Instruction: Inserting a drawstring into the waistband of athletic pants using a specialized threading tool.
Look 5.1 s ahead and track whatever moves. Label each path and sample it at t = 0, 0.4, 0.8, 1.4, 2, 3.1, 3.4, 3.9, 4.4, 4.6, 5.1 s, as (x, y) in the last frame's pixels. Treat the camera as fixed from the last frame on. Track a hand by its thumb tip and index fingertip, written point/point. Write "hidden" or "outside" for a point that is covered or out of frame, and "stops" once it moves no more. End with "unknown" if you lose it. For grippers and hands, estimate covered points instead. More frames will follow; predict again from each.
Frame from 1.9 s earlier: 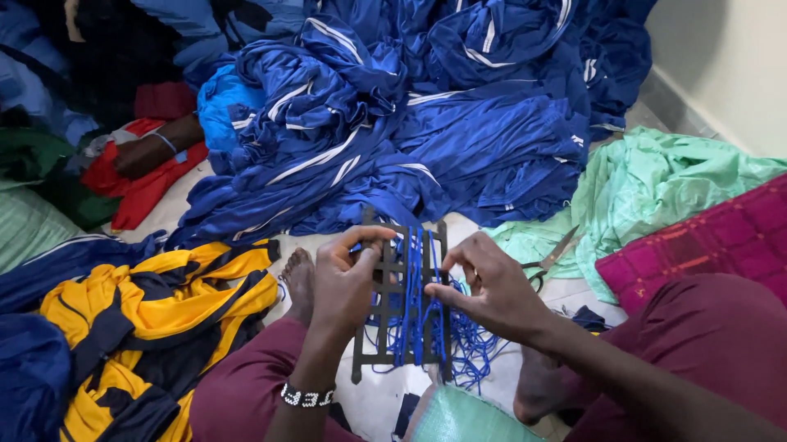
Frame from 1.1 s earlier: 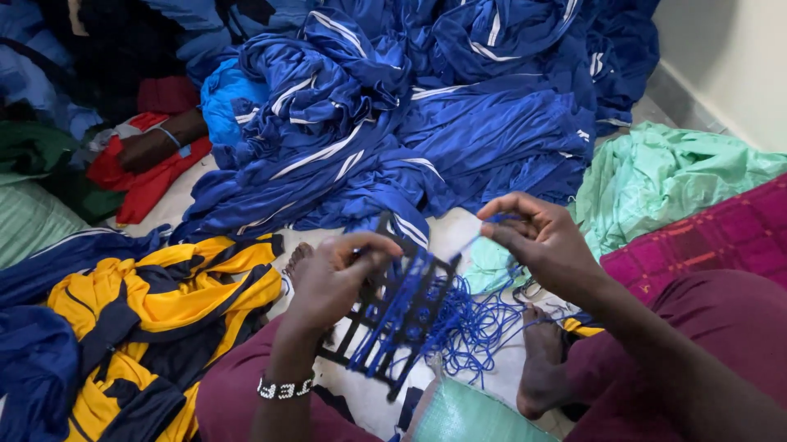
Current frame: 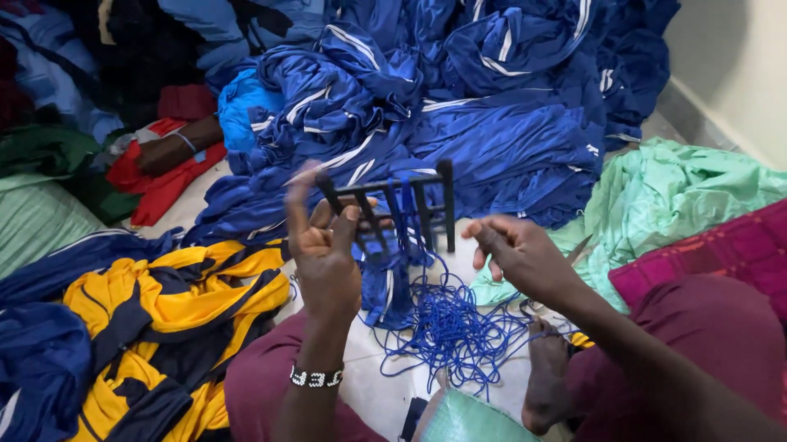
black plastic grid cord winder: (391, 211) (480, 226) (487, 214) (496, 243) (449, 242) (480, 221) (505, 233) (772, 276) outside outside outside
blue drawstring cord: (443, 322) (454, 331) (454, 329) (447, 328) (452, 323) (460, 331) stops
left hand: (358, 207)/(313, 173) (444, 259)/(455, 269) (405, 217)/(432, 221) (437, 219)/(435, 211) (366, 219)/(400, 226) (375, 225)/(410, 236) (455, 262)/(456, 254) (379, 262)/(380, 265) (423, 325)/(420, 324) (424, 336)/(418, 331) (448, 350)/(442, 351)
right hand: (477, 219)/(467, 236) (524, 195)/(504, 161) (538, 208)/(531, 199) (554, 181)/(545, 171) (485, 217)/(471, 209) (501, 221)/(492, 223) (549, 214)/(515, 207) (755, 301)/(737, 305) outside outside outside

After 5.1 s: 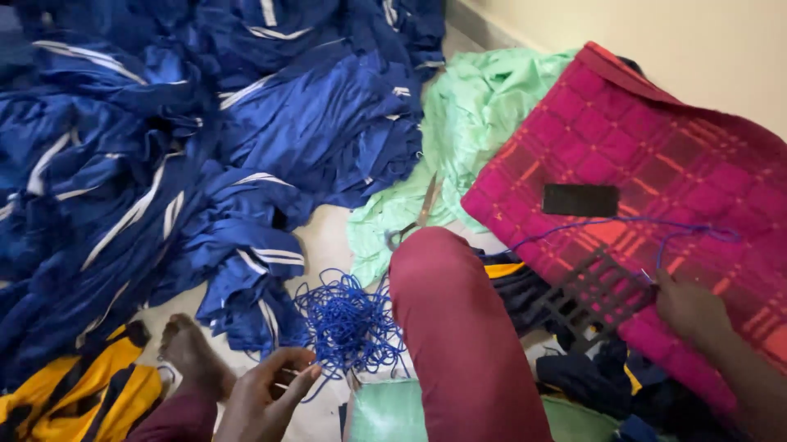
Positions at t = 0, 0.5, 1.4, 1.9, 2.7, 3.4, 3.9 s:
blue drawstring cord: (347, 325) (324, 331) (348, 335) (334, 334) (333, 335) (319, 343) (314, 345)
thin metal threading tool: (648, 277) (665, 68) (109, 252) (110, 271) (94, 322) (129, 290) (124, 293)
left hand: (312, 373)/(312, 372) (242, 373)/(242, 366) (145, 281)/(146, 274) (183, 260)/(196, 237) (237, 284)/(243, 285) (212, 279)/(224, 265) (210, 276)/(226, 272)
right hand: (660, 288)/(660, 275) (649, 93)/(629, 105) (201, 232)/(202, 262) (198, 236)/(187, 237) (205, 239)/(221, 173) (204, 259)/(208, 257) (206, 269)/(211, 270)

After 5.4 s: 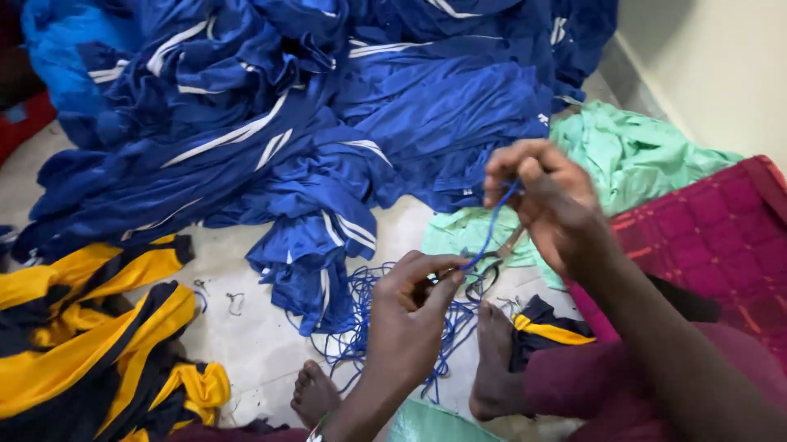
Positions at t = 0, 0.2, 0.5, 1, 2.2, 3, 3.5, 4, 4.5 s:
blue drawstring cord: (412, 322) (444, 310) (448, 278) (429, 278) (406, 437) stops
thin metal threading tool: (437, 276) (432, 252) (435, 252) (393, 223) (440, 312) (449, 249) (460, 145) (501, 128) (545, 108)
metal scissors: (502, 253) (502, 253) (504, 232) (513, 244) (558, 226) stops
blue athletic pants with white stripes: (221, 160) (221, 160) (221, 160) (221, 160) (221, 160) (208, 166) (356, 223) (467, 280) (346, 293)
left hand: (453, 279)/(466, 266) (445, 253)/(452, 251) (450, 258)/(455, 259) (406, 220)/(415, 226) (455, 319)/(447, 285) (200, 210)/(201, 210) (240, 76)/(261, 85) (519, 345)/(439, 254) (292, 273)/(297, 251)
right hand: (520, 168)/(503, 165) (493, 234)/(494, 230) (497, 250)/(507, 266) (504, 256)/(517, 268) (457, 291)/(474, 338) (492, 275)/(514, 287) (474, 217)/(457, 194) (498, 173)/(490, 173) (498, 181)/(526, 191)

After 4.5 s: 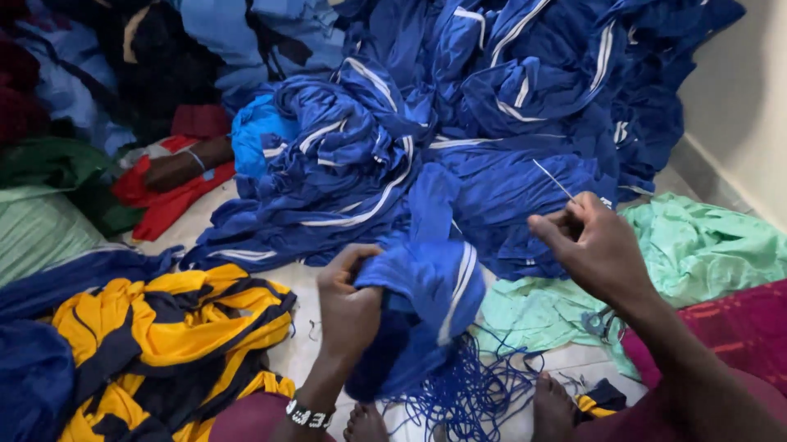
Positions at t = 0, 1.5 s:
thin metal threading tool: (556, 183) (453, 288)
blue athletic pants with white stripes: (416, 295) (417, 319)
left hand: (386, 272)/(390, 258) (414, 320)/(436, 277)
right hand: (524, 228)/(548, 238) (491, 274)/(523, 309)

